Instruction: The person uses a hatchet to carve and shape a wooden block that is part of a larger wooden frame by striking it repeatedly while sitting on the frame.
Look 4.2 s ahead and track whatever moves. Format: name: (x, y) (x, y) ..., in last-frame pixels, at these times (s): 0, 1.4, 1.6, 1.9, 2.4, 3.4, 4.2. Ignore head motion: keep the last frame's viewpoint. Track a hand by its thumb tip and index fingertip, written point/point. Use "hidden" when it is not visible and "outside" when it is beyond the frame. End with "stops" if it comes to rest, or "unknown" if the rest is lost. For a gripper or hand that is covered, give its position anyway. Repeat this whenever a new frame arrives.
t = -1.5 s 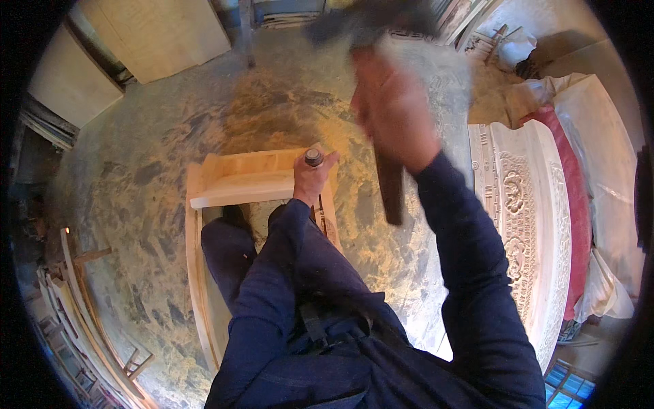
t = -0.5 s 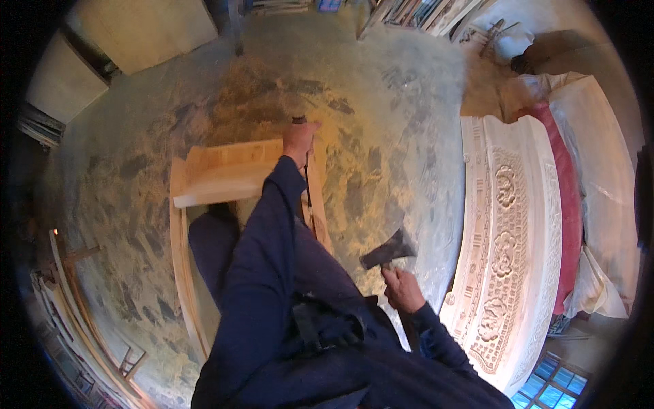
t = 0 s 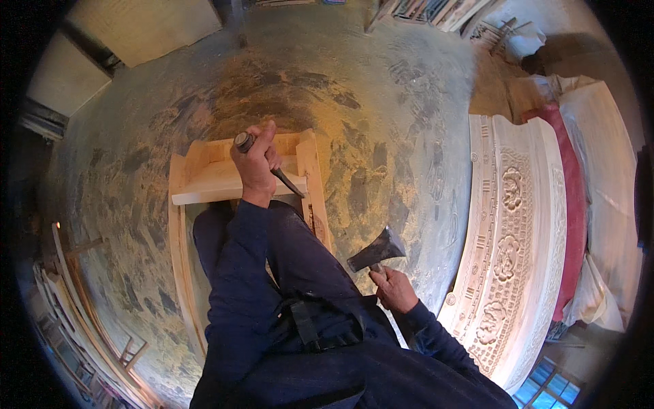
hatchet with wooden handle: (376, 263) (322, 281) (326, 279) (330, 274) (343, 256) (323, 128) (422, 59)
steel chisel with ringed handle: (264, 162) (305, 156) (282, 167) (317, 146) (303, 139) (308, 156) (301, 154)
left hand: (269, 127)/(261, 143) (327, 142)/(315, 156) (294, 133)/(290, 147) (336, 136)/(327, 149) (324, 129)/(316, 144) (325, 136)/(320, 145) (322, 143)/(313, 155)
right hand: (373, 278)/(375, 281) (321, 290)/(334, 289) (322, 289)/(335, 286) (323, 287)/(334, 282) (341, 270)/(347, 267) (324, 145)/(335, 141) (369, 6)/(357, 26)

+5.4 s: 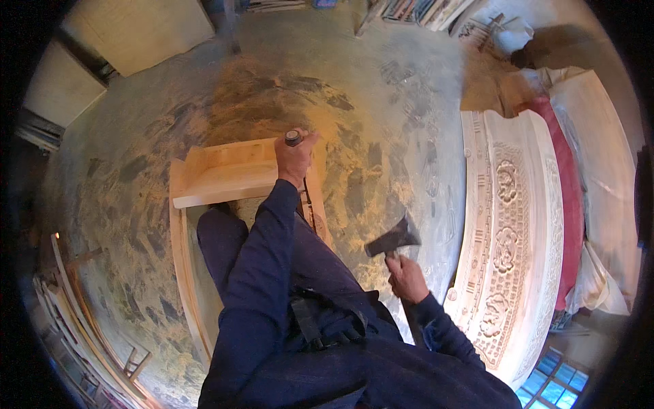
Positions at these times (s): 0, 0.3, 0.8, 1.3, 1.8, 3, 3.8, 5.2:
hatchet with wooden handle: (392, 251) (378, 268) (374, 259) (372, 266) (369, 263) (379, 224) (325, 122) (393, 89)
steel chisel with ringed handle: (297, 155) (305, 178) (296, 144) (279, 155) (278, 172) (304, 141) (308, 149) (297, 150)
left hand: (313, 134)/(305, 149) (327, 160)/(312, 170) (310, 124)/(306, 138) (286, 117)/(282, 135) (281, 138)/(275, 155) (324, 130)/(315, 145) (328, 134)/(324, 142) (318, 140)/(307, 153)
right hand: (386, 263)/(388, 269) (377, 283)/(379, 280) (380, 284)/(371, 270) (369, 280)/(373, 277) (366, 277)/(372, 276) (374, 235)/(381, 246) (324, 139)/(336, 135) (340, 29)/(349, 56)

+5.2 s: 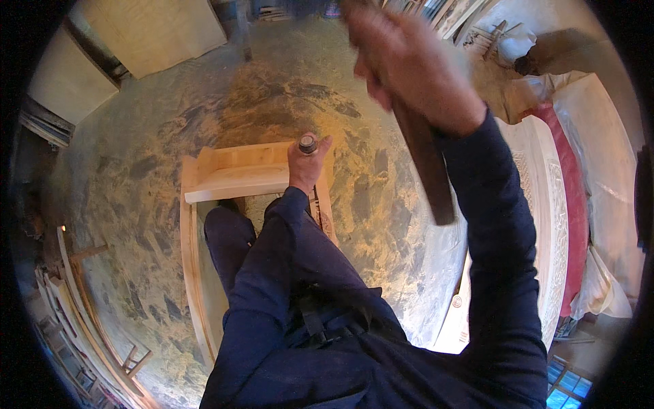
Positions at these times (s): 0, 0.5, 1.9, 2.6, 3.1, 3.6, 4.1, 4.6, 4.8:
hatchet with wooden handle: (393, 87) (349, 82) (386, 254) (377, 263) stops
steel chisel with ringed handle: (308, 149) (308, 158) (289, 172) (291, 173) (293, 171) (307, 150) (301, 167) (297, 164) (306, 152)
left hand: (328, 140)/(316, 152) (331, 147)/(318, 157) (291, 138)/(285, 155) (297, 142)/(289, 159) (299, 143)/(292, 154) (324, 134)/(316, 150) (313, 137)/(307, 151) (306, 134)/(301, 148) (321, 133)/(314, 149)
right hand: (349, 36)/(357, 59) (342, 112)/(349, 117) (382, 267)/(387, 269) (383, 282)/(375, 272) (380, 282)/(373, 272) (381, 281)/(374, 270) (374, 275)/(378, 276) (377, 278)/(373, 272) (379, 277)/(374, 272)

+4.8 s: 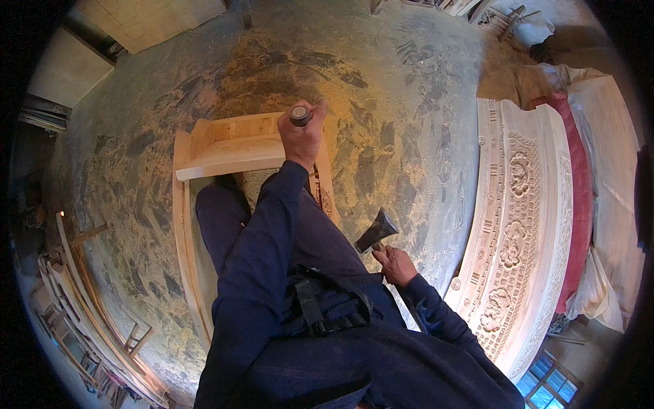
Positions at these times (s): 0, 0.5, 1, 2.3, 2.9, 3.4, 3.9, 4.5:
hatchet with wooden handle: (378, 243) (385, 217) (416, 48) outside (360, 65) (341, 125) (408, 224) (390, 236)
steel chisel with ringed handle: (302, 125) (310, 112) (311, 116) (315, 125) (313, 126) (310, 144) (313, 133) (315, 127)
left hand: (320, 103)/(312, 121) (331, 98)/(320, 115) (333, 103)/(321, 117) (334, 114)/(320, 123) (337, 117)/(324, 128) (336, 126)/(323, 134) (343, 127)/(326, 137) (336, 102)/(318, 113)
right hand: (380, 260)/(375, 254) (382, 229)/(390, 235) (405, 55)/(399, 81) (397, 6)/(396, 22) (367, 83)/(373, 92) (354, 135)/(366, 132) (403, 232)/(404, 245) (391, 263)/(387, 247)

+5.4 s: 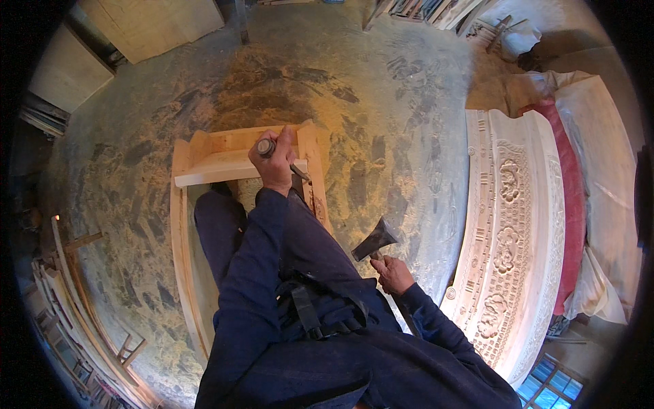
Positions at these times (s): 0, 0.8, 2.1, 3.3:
hatchet with wooden handle: (375, 253) (376, 253) (371, 251) (377, 227)
steel chisel with ringed handle: (283, 161) (292, 153) (288, 156) (298, 138)
left hand: (285, 129)/(282, 149) (305, 124)/(297, 139) (299, 127)/(293, 143) (316, 119)/(309, 134)
right hand: (379, 279)/(373, 261) (378, 272)/(375, 264) (377, 274)/(369, 260) (375, 241)/(380, 245)

